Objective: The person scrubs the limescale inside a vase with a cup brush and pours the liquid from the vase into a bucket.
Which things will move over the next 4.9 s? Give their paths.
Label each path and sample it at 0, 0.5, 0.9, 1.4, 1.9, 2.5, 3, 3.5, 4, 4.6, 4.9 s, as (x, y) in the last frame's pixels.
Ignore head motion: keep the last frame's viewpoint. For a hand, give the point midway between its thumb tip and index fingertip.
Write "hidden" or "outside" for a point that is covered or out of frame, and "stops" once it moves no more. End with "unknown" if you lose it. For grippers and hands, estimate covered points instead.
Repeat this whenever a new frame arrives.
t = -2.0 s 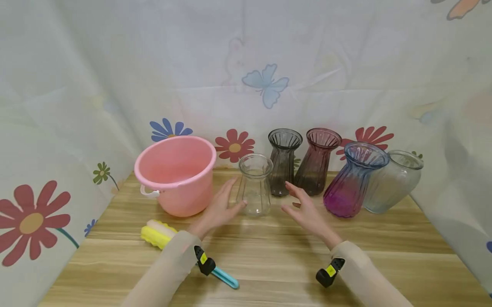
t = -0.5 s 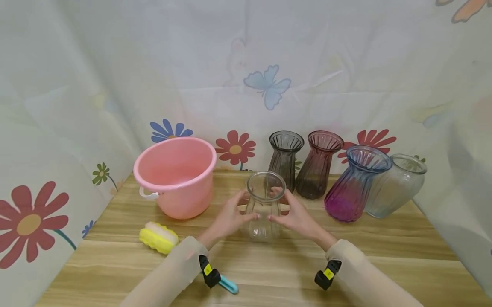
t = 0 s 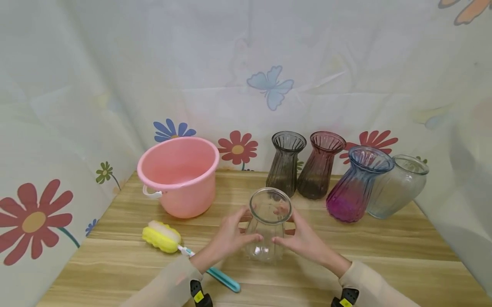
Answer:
clear ribbed glass vase: (268, 228) (266, 238) stops
yellow sponge cup brush with teal handle: (188, 253) (188, 253) (188, 253) (188, 254) (187, 253) (190, 236) (196, 212) (188, 163) (232, 177) (258, 199) (267, 222)
left hand: (264, 219) (263, 229) (256, 235) (243, 276) (240, 280) (238, 219) (185, 162) (114, 125) (192, 127) (249, 150) (270, 177)
right hand: (276, 219) (276, 228) (277, 229) (277, 232) (275, 235) stops

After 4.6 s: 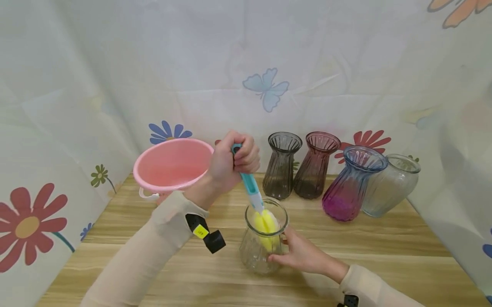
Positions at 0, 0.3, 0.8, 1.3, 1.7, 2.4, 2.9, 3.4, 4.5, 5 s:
yellow sponge cup brush with teal handle: (255, 200) (264, 222) (266, 225) (268, 220) (265, 190) (268, 226) (268, 227) (267, 191) (268, 227) (267, 210)
left hand: (247, 152) (268, 177) (270, 183) (275, 175) (269, 136) (274, 183) (273, 183) (271, 138) (274, 185) (278, 160)

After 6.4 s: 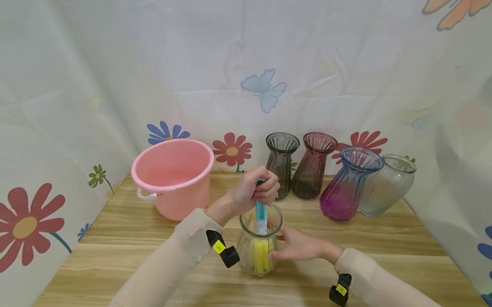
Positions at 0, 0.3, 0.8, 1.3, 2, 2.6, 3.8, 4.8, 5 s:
yellow sponge cup brush with teal handle: (261, 226) (262, 226) (260, 192) (263, 217) (264, 226) (262, 195) (262, 227) (230, 184) (204, 179)
left hand: (267, 183) (268, 181) (264, 138) (269, 170) (269, 183) (267, 142) (269, 182) (192, 133) (139, 136)

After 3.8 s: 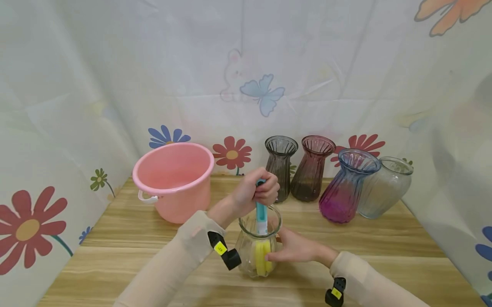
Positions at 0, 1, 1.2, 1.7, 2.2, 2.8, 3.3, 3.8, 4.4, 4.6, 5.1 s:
yellow sponge cup brush with teal handle: (262, 228) (230, 185) (205, 181) (169, 190) (181, 211) (199, 223) (196, 230) (194, 235) (197, 231) stops
left hand: (268, 183) (193, 136) (142, 139) (111, 148) (210, 165) (243, 173) (239, 194) (238, 204) (236, 184) (217, 172) (151, 164)

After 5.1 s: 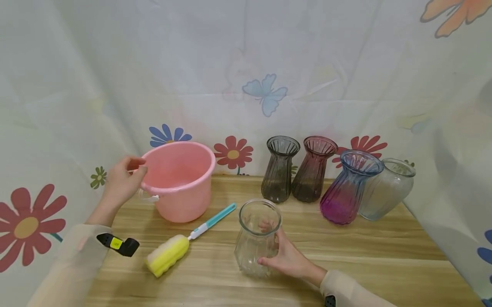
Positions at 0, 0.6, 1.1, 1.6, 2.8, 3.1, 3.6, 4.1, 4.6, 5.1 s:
clear ribbed glass vase: (258, 240) (254, 204) (234, 162) (219, 142) (208, 145) (217, 153) (240, 186) (255, 202) (259, 200) (250, 189)
left hand: (152, 163) (142, 168) (144, 169) (145, 169) (165, 151) (213, 157) (242, 183) (256, 197) (259, 194) (249, 184)
right hand: (263, 236) (262, 205) (246, 165) (227, 147) (224, 151) (225, 158) (249, 186) (262, 200) (267, 197) (284, 182)

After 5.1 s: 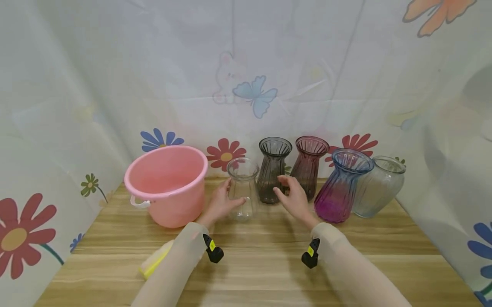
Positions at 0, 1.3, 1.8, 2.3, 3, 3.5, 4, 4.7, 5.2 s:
clear ribbed glass vase: (243, 191) (239, 181) stops
yellow sponge cup brush with teal handle: (173, 246) (173, 246) (173, 246) (173, 246) (173, 246) (173, 246) (199, 227) (189, 238) (184, 237)
dark gray ribbed glass vase: (272, 171) (272, 171) (274, 180) (267, 200) (254, 222) stops
left hand: (243, 186) (241, 205) (248, 208) (258, 201) (257, 214) (246, 217) (230, 210) (225, 211) (233, 198)
right hand: (278, 183) (279, 161) (280, 169) (272, 188) (261, 212) (263, 221) (263, 227) stops

